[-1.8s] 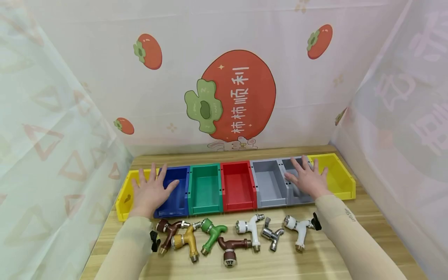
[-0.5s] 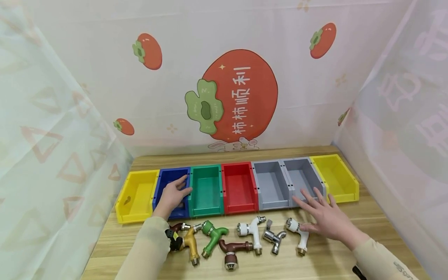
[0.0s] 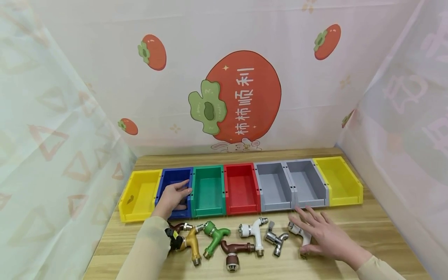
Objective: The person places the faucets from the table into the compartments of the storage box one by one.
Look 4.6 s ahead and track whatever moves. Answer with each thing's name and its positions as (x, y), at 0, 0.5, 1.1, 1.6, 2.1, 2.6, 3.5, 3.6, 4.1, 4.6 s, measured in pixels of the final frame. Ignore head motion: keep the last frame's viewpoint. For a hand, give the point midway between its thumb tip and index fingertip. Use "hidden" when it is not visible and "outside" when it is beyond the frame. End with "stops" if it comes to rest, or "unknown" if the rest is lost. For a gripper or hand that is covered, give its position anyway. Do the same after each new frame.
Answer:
white faucet with brass thread: (305, 234) (305, 234) (305, 234) (304, 229) (316, 208) (330, 187) (339, 175) stops
right hand: (292, 235) (291, 241) (290, 240) (294, 243) (309, 222) (324, 199) (332, 185) stops

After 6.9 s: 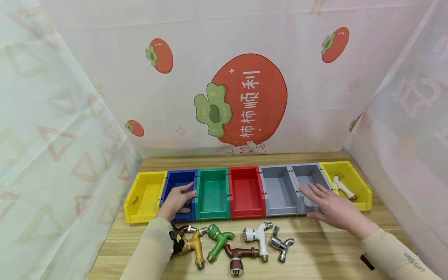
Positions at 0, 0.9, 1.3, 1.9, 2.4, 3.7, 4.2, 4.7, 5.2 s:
small chrome faucet: (281, 244) (281, 244) (279, 245) (280, 242) (282, 240) (291, 219) (299, 200) (307, 189) (311, 189)
right hand: (301, 204) (270, 246) (267, 250) (273, 246) (276, 247) (292, 225) (298, 205) (311, 196) (312, 194)

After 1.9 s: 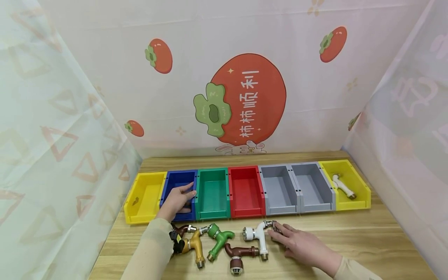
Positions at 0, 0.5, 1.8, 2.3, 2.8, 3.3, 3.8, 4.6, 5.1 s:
small chrome faucet: (280, 241) (282, 239) (291, 218) (299, 199) (307, 188) (310, 188) stops
right hand: (273, 245) (276, 245) (292, 224) (298, 204) (311, 195) (312, 192) (308, 191) (304, 192) (291, 195)

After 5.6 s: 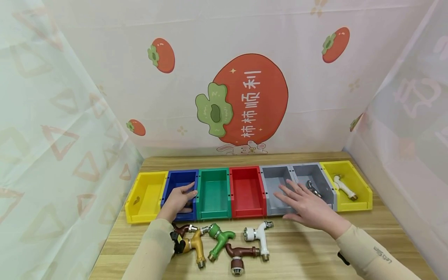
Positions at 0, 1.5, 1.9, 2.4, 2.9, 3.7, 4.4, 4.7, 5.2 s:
white faucet with silver thread: (260, 234) (260, 234) (260, 234) (259, 234) (260, 234) (267, 230) (274, 214) (278, 205) (281, 191)
right hand: (277, 208) (252, 251) (250, 254) (250, 253) (251, 253) (263, 251) (269, 233) (274, 224) (278, 206)

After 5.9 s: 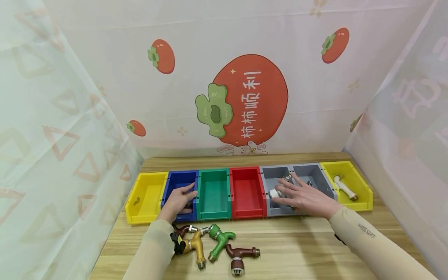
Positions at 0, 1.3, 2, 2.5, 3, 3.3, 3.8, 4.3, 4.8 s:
reddish-brown faucet: (241, 254) (241, 254) (241, 254) (241, 254) (241, 254) (241, 254) (241, 254) (245, 253) (251, 252)
right hand: (282, 208) (278, 202) (282, 205) (286, 185) (296, 179) (297, 185) (297, 192) stops

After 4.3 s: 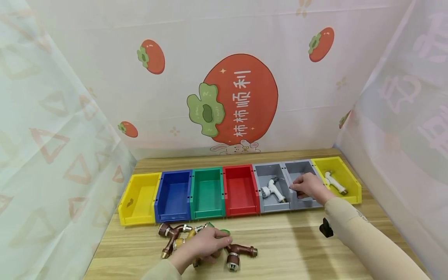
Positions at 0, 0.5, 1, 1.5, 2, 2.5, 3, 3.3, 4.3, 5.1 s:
reddish-brown faucet: (239, 250) (245, 249) (250, 249) (252, 248) (251, 246) (248, 244) (247, 238) (243, 224) (239, 191) (240, 189)
left hand: (229, 241) (248, 251) (258, 262) (266, 263) (263, 262) (255, 263) (252, 257) (249, 240) (245, 205) (245, 198)

